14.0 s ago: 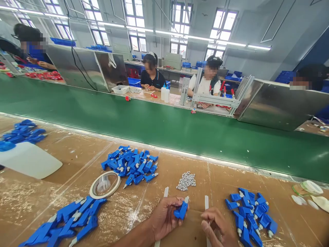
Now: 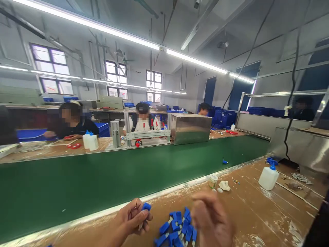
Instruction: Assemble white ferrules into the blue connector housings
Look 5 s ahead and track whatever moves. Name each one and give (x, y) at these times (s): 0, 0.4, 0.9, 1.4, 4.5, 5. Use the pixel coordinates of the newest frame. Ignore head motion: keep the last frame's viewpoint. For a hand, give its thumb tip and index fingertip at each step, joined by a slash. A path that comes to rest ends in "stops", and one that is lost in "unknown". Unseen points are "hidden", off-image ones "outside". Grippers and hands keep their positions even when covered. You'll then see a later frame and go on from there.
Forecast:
blue connector housing with white tip: (146, 209) outside outside outside outside outside
left hand: (152, 207)/(144, 214) outside outside outside outside outside
right hand: (177, 203)/(171, 203) outside outside outside unknown

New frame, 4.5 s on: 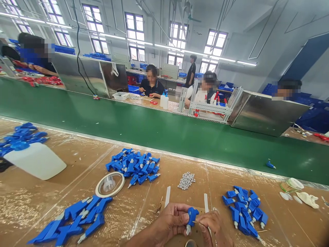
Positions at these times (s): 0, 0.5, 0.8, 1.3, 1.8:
blue connector housing with white tip: (192, 217) (190, 213) (185, 205) (174, 184) (176, 186)
left hand: (192, 216)/(196, 215) (190, 212)/(194, 209) (185, 204)/(189, 200) (174, 184)/(173, 184) (176, 185)/(176, 185)

